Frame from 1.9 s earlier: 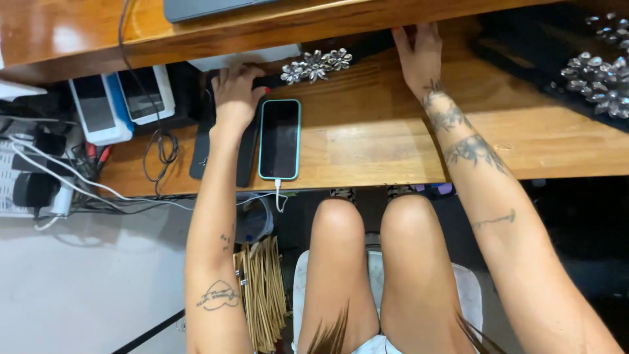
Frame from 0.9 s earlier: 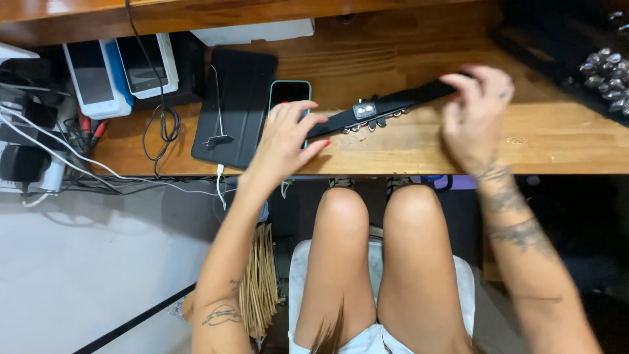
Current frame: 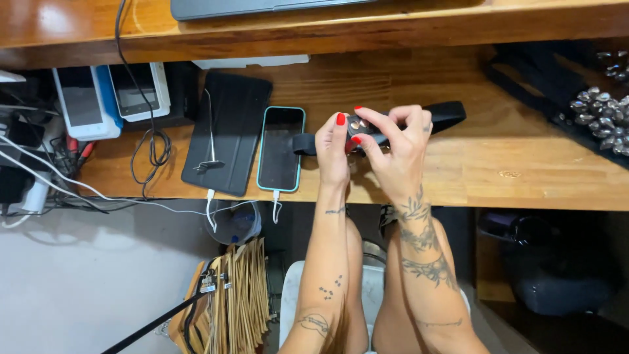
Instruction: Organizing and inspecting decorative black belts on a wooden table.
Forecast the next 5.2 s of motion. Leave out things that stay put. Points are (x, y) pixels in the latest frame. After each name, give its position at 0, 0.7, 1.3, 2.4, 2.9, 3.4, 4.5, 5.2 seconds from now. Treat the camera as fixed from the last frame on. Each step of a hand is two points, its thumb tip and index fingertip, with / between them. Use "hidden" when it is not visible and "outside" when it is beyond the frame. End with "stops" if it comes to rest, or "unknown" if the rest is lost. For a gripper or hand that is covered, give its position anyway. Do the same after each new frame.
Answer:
left hand: (345, 116)/(357, 132) (367, 123)/(377, 142) (371, 121)/(373, 132) (365, 118)/(372, 111) (383, 124)/(382, 119) (386, 132)/(377, 139) (369, 134)/(384, 134) (374, 134)/(378, 139)
right hand: (353, 133)/(359, 110) (417, 106)/(390, 117) (421, 104)/(413, 96) (394, 114)/(397, 105) (390, 114)/(394, 99) (392, 114)/(386, 102) (396, 117)/(390, 105) (381, 122)/(377, 111)

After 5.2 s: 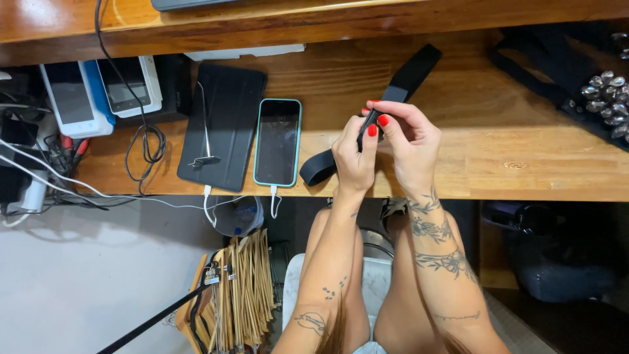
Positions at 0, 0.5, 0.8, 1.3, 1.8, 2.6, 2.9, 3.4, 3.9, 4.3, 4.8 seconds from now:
black belt with clear crystal flowers: (374, 124) (373, 119) (375, 117) (378, 130) (388, 148) (603, 168) (583, 156) (596, 146) (598, 151) (598, 151) (578, 142)
left hand: (372, 127)/(377, 131) (377, 121)/(375, 126) (380, 125)/(378, 129) (401, 153)/(390, 152) (382, 147)/(366, 160) (439, 97)/(474, 83) (482, 94)/(484, 75) (471, 75)/(471, 71) (402, 134)/(413, 148) (425, 135)/(431, 145) (492, 87)/(475, 48)
right hand: (380, 114)/(376, 103) (385, 109)/(382, 97) (389, 109)/(392, 98) (405, 111)/(426, 72) (380, 175)/(387, 130) outside outside outside (479, 299)/(468, 301) (507, 270)/(500, 284) outside

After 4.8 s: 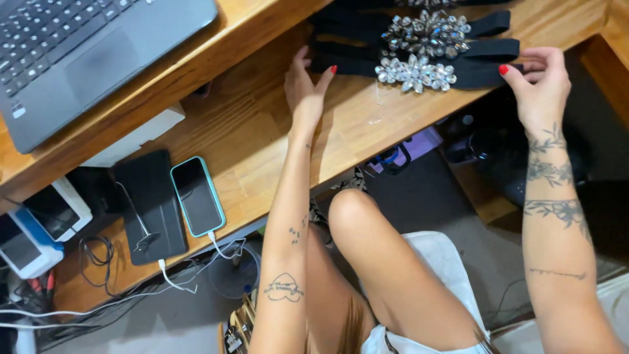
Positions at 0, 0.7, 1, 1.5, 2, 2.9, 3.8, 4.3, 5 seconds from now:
black belt with clear crystal flowers: (416, 74) (317, 152) (288, 165) (282, 166) (260, 155) (270, 149) (264, 145) stops
left hand: (332, 68)/(305, 48) (221, 180)/(222, 186) (203, 205)/(208, 209) (282, 165)/(266, 146) (223, 135)/(238, 139) (222, 141)/(243, 153) (216, 145)/(231, 162) (232, 135)/(242, 146) (229, 139)/(245, 141)
right hand: (505, 67)/(525, 53) (407, 95)/(414, 100) (357, 107)/(363, 115) (291, 165)/(280, 149) (235, 148)/(220, 129) (225, 139)/(222, 139) (239, 121)/(234, 115) (225, 142)/(215, 127) (237, 131)/(228, 125)

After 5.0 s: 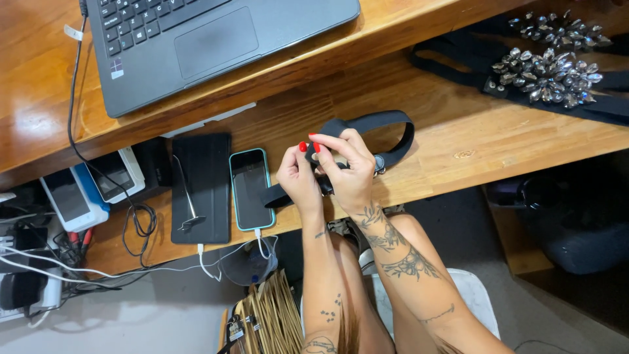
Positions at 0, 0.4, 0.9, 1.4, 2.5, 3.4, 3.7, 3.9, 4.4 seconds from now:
black belt with clear crystal flowers: (339, 165) (339, 166) (338, 163) (340, 162) (339, 163) (341, 166) (341, 175) (345, 172) (337, 179)
left hand: (299, 145)/(313, 150) (295, 148)/(309, 144) (296, 148)/(312, 138) (316, 154)/(316, 135) (315, 149)/(316, 138) (317, 152)/(311, 143) (304, 157)/(295, 147) (305, 193)/(279, 163) (192, 229)/(194, 207)
right hand: (319, 145)/(313, 137) (319, 141)/(314, 133) (323, 138)/(317, 132) (325, 134)/(323, 125) (320, 142)/(317, 129) (342, 152)/(318, 116) (368, 144)/(351, 118) (372, 151)/(367, 119) (386, 157)/(382, 132)

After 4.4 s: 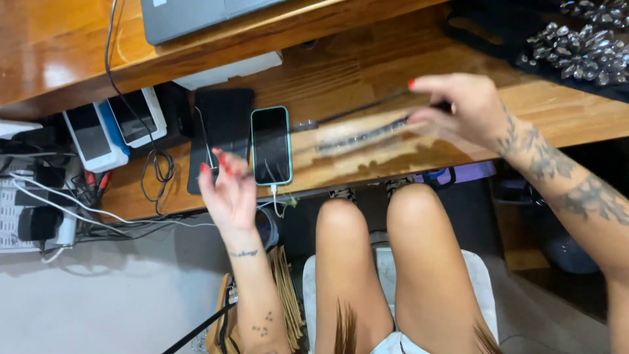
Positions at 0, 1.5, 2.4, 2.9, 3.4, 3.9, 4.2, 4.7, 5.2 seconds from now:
black belt with clear crystal flowers: (359, 136) (336, 73) stops
black belt with smoky crystals: (580, 65) (580, 65) (521, 109) (453, 124) (419, 125) (425, 121) (430, 119) (424, 116) (429, 117)
left hand: (212, 172)/(215, 151) (441, 58)/(437, 35) (386, 144)/(377, 137) (333, 133)/(326, 137) (404, 117)/(401, 97) (399, 103)/(390, 94) (350, 99)/(359, 111) (380, 107)/(384, 123) (355, 95)/(362, 103)
right hand: (411, 115)/(411, 88) outside outside (553, 93)/(552, 97) (417, 120)/(416, 104) (406, 101)/(399, 81) (366, 103)/(364, 84) (399, 82)/(378, 97) (456, 70)/(437, 65)

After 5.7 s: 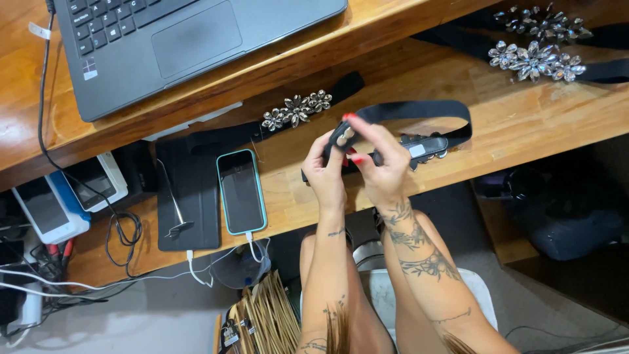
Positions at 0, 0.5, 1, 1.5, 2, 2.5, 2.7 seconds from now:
black belt with smoky crystals: (398, 149) (399, 150) (399, 152) (395, 153) (392, 154) (397, 159) (385, 159)
left hand: (341, 138)/(339, 132) (339, 142)/(343, 133) (341, 149)/(352, 144) (340, 146)/(342, 139) (349, 152)/(346, 154) (322, 207)/(311, 210) (260, 228)/(263, 203)
right hand: (345, 149)/(354, 114) (357, 137)/(359, 130) (361, 138)/(362, 131) (345, 141)/(343, 123) (357, 133)/(353, 103) (494, 88)/(497, 75) (510, 92)/(487, 78)

